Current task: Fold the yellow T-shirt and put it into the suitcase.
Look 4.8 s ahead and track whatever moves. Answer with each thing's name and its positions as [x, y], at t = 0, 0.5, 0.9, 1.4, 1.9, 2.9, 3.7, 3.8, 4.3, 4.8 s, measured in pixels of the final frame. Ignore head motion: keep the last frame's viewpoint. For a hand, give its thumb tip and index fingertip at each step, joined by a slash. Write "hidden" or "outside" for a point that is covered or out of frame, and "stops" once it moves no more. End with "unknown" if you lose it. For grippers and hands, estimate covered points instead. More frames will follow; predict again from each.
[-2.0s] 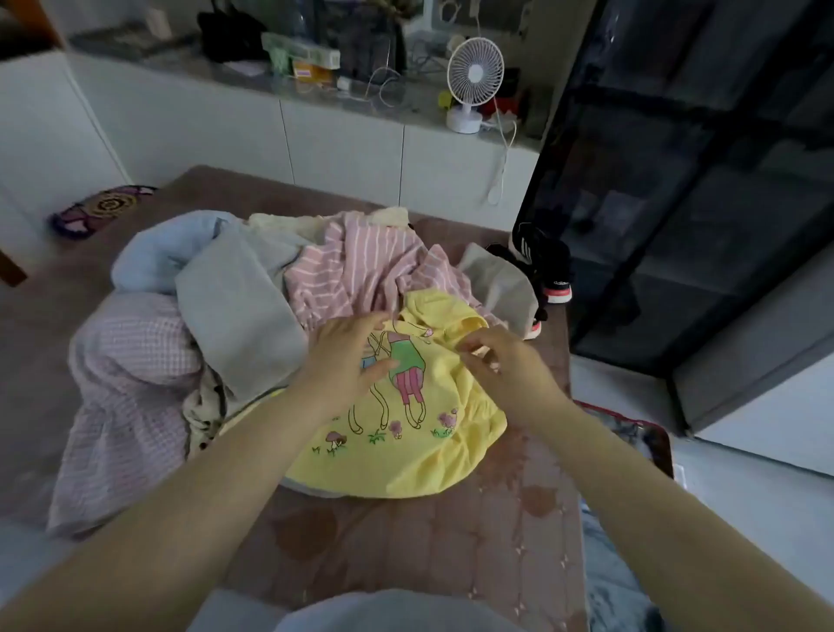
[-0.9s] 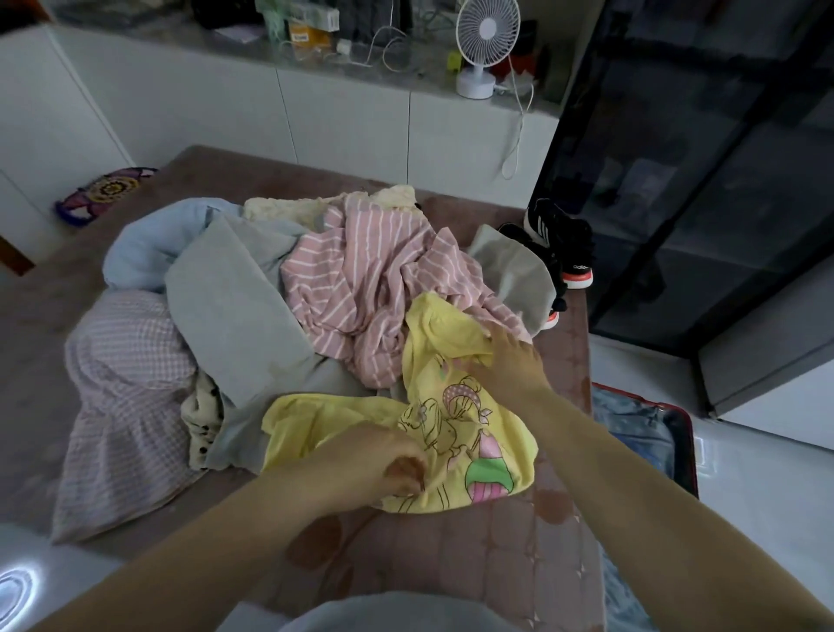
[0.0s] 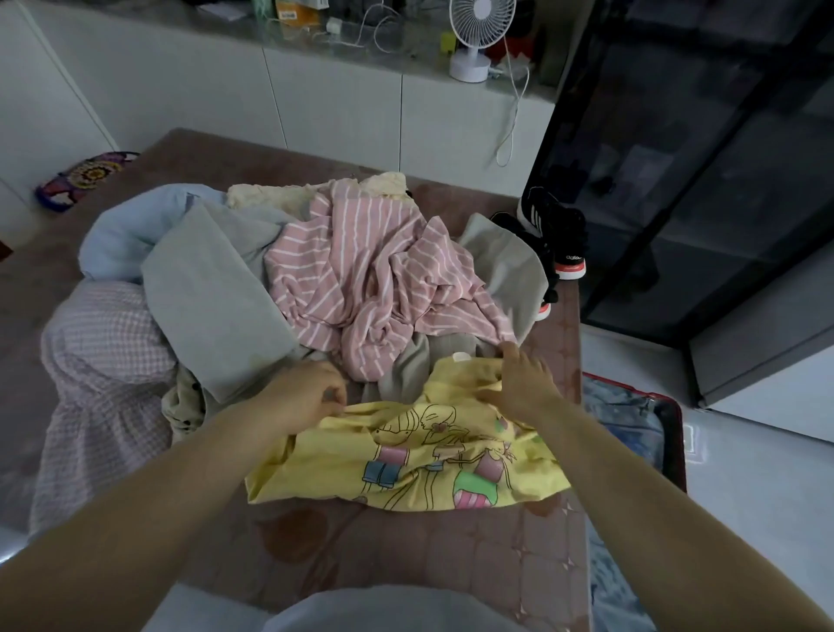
yellow printed T-shirt: [417, 450] [419, 422] [429, 433] [424, 414] [408, 332] [417, 346] [407, 327] [411, 329] [426, 370] [426, 420]
left hand: [346, 405]/[345, 405] [301, 302]/[304, 302] [420, 358]/[431, 332] [379, 327]/[373, 326] [329, 224]/[301, 209] [282, 323]/[301, 314] [295, 390]/[271, 370] [293, 391]/[277, 393] [254, 395]/[255, 397] [246, 461]/[235, 454]
right hand: [474, 389]/[503, 345] [560, 388]/[557, 385] [525, 429]/[483, 419] [582, 454]/[561, 413] [527, 275]/[546, 229] [571, 352]/[571, 370] [476, 401]/[492, 410] [492, 391]/[504, 401] [575, 462]/[567, 443] [566, 493]/[572, 471]

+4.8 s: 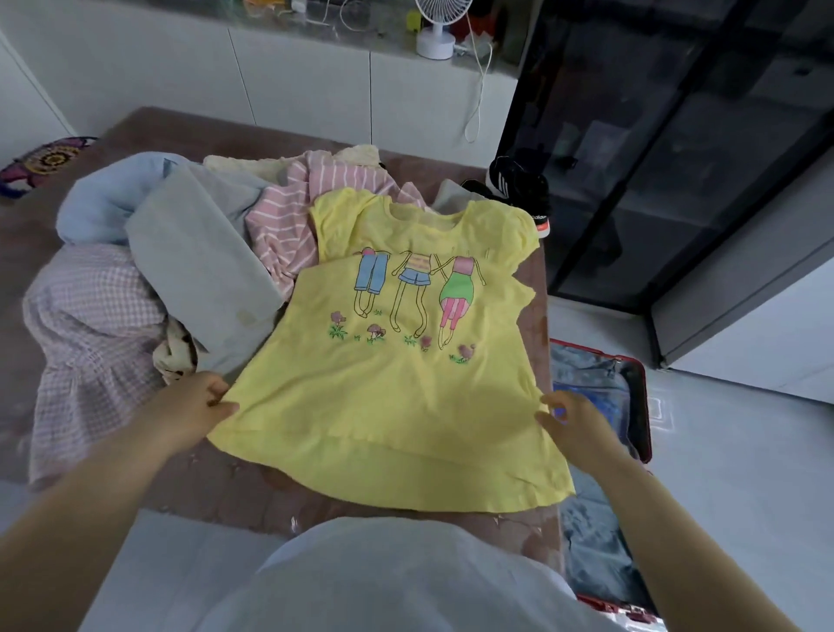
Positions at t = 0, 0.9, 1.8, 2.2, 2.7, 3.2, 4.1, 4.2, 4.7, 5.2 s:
yellow printed T-shirt: [407, 358] [402, 350] [407, 290] [396, 351] [396, 389] [395, 387] [356, 376] [336, 372] [337, 383] [326, 385]
left hand: [239, 403]/[228, 398] [341, 237]/[340, 217] [311, 85]/[305, 81] [287, 244]/[280, 230] [186, 475]/[274, 436] [319, 442]/[348, 433] [477, 397]/[461, 398] [430, 381]/[413, 381] [325, 422]/[325, 410] [284, 411]/[282, 386]
right hand: [534, 414]/[539, 398] [498, 274]/[509, 255] [563, 106]/[566, 103] [550, 334]/[541, 319] [531, 526]/[476, 473] [503, 463]/[544, 427] [445, 435]/[444, 390] [389, 450]/[384, 394] [410, 424]/[402, 351] [376, 251]/[360, 254]

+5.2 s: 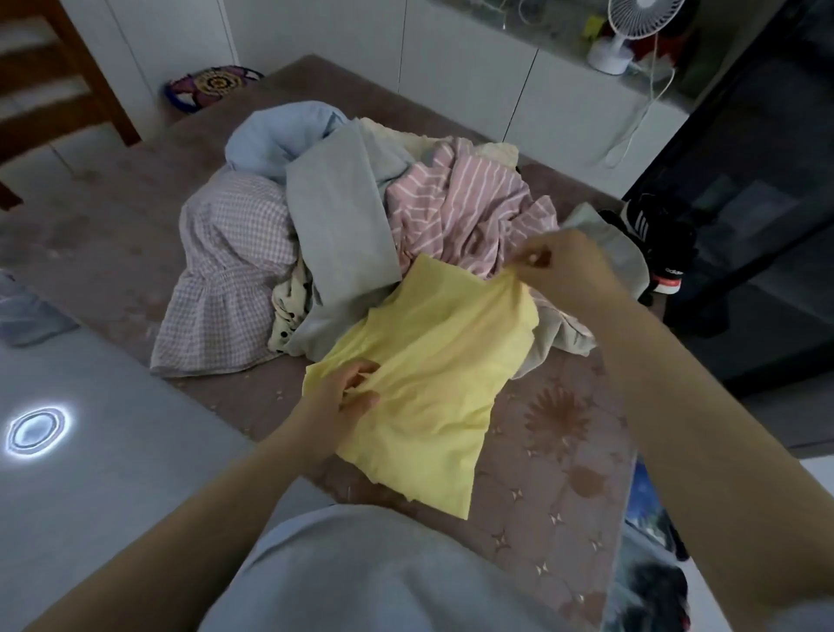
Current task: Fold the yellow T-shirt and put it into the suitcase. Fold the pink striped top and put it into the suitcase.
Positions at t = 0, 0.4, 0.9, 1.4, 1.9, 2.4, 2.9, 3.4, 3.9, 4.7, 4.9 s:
yellow printed T-shirt: [427, 378] [400, 379] [416, 373] [517, 504] [523, 453] [561, 497] [743, 625] [612, 569] [568, 527] [578, 540] [578, 540]
left hand: [380, 387]/[383, 363] [308, 388]/[310, 351] [334, 479]/[349, 415] [427, 528]/[420, 521] [492, 462]/[492, 386] [524, 472]/[490, 440] [716, 583]/[677, 540] [595, 553]/[574, 530] [559, 535]/[555, 512] [659, 419]/[639, 364] [548, 346]/[535, 294]
right hand: [520, 264]/[502, 262] [460, 351]/[450, 313] [463, 471]/[433, 457] [607, 581]/[599, 588] [561, 483]/[598, 481] [605, 525]/[621, 535] outside [646, 590]/[641, 579] [576, 573]/[577, 553] [696, 441]/[684, 397] [587, 373]/[586, 339]

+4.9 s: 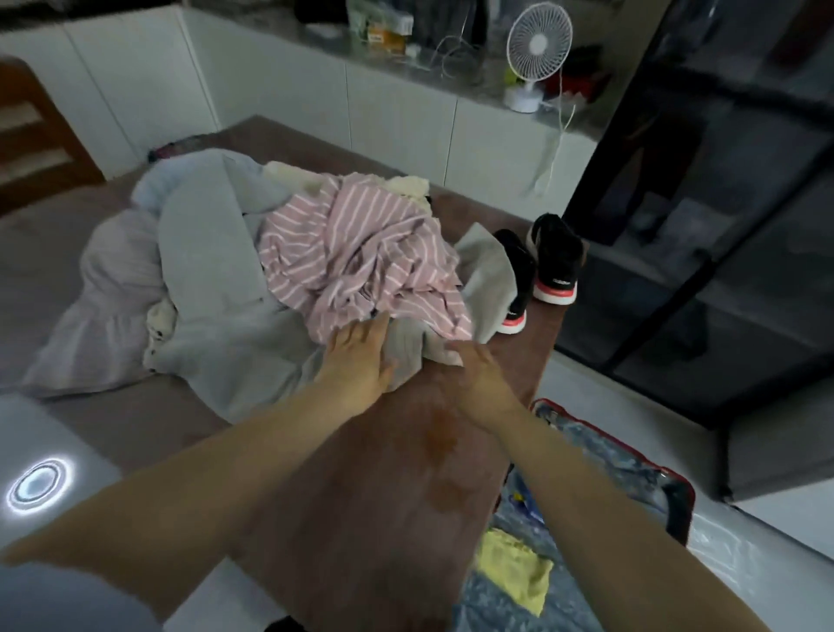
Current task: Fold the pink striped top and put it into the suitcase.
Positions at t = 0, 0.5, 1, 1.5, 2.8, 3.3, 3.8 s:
pink striped top: [365, 254] [365, 261] [388, 282] [371, 349] [429, 302] [335, 293] [315, 284]
left hand: [395, 353]/[383, 304] [332, 288]/[343, 281] [278, 173]/[297, 158] [391, 310]/[410, 304] [383, 133]/[386, 133] unknown
right hand: [438, 380]/[445, 347] [427, 276]/[428, 274] [508, 336]/[522, 350] [353, 369]/[386, 318] [537, 305]/[509, 294] [309, 420]/[320, 371] [357, 488]/[356, 445]

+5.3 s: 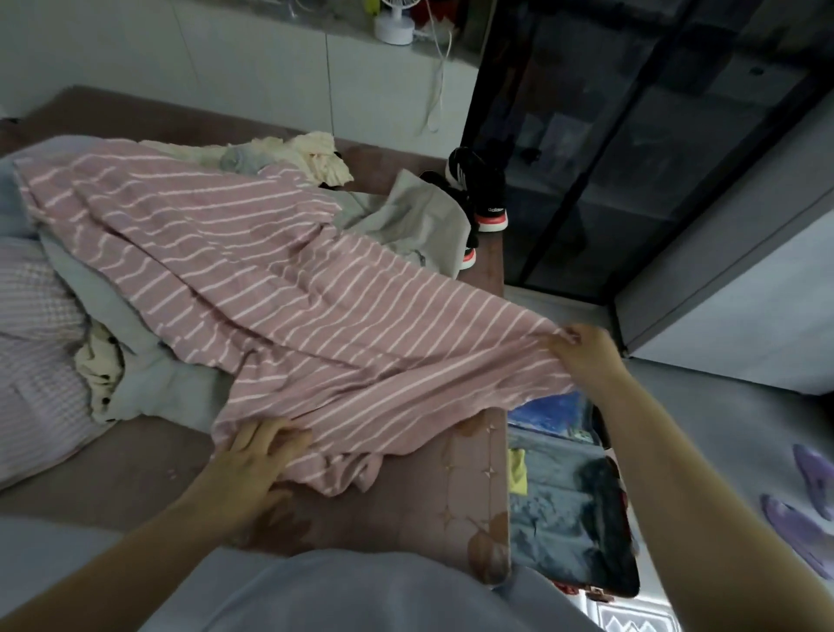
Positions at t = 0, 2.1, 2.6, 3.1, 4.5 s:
pink striped top: [313, 313] [326, 311] [321, 272] [325, 302] [306, 284]
left hand: [286, 520]/[307, 448] [192, 230]/[199, 244] [157, 138]/[146, 107] [284, 434]/[250, 426] [182, 371]/[182, 374]
right hand: [545, 339]/[553, 347] [477, 200]/[481, 220] [433, 163]/[451, 153] [451, 337]/[449, 343] [427, 283]/[430, 289]

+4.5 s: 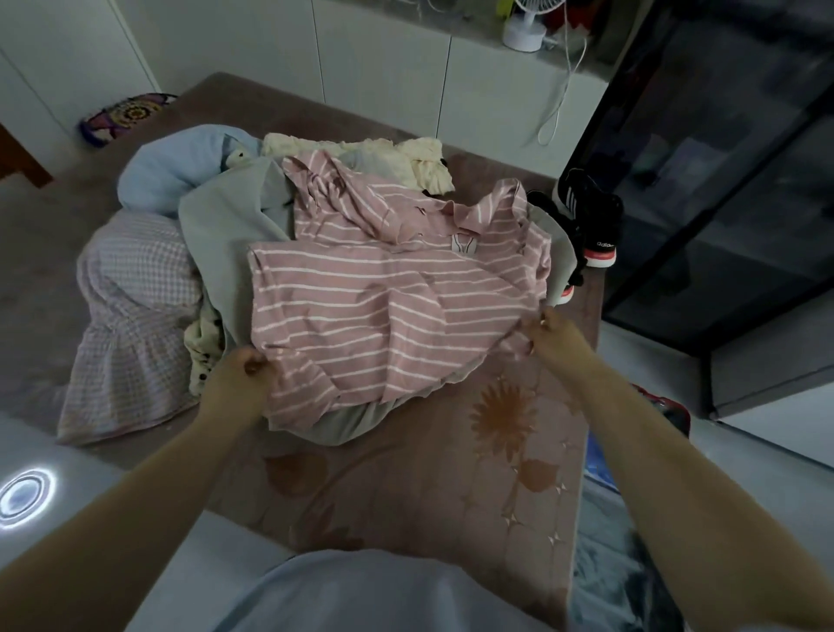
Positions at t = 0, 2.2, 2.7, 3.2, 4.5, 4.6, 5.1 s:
pink striped top: [397, 300] hidden [417, 398] [414, 400] [419, 371] stops

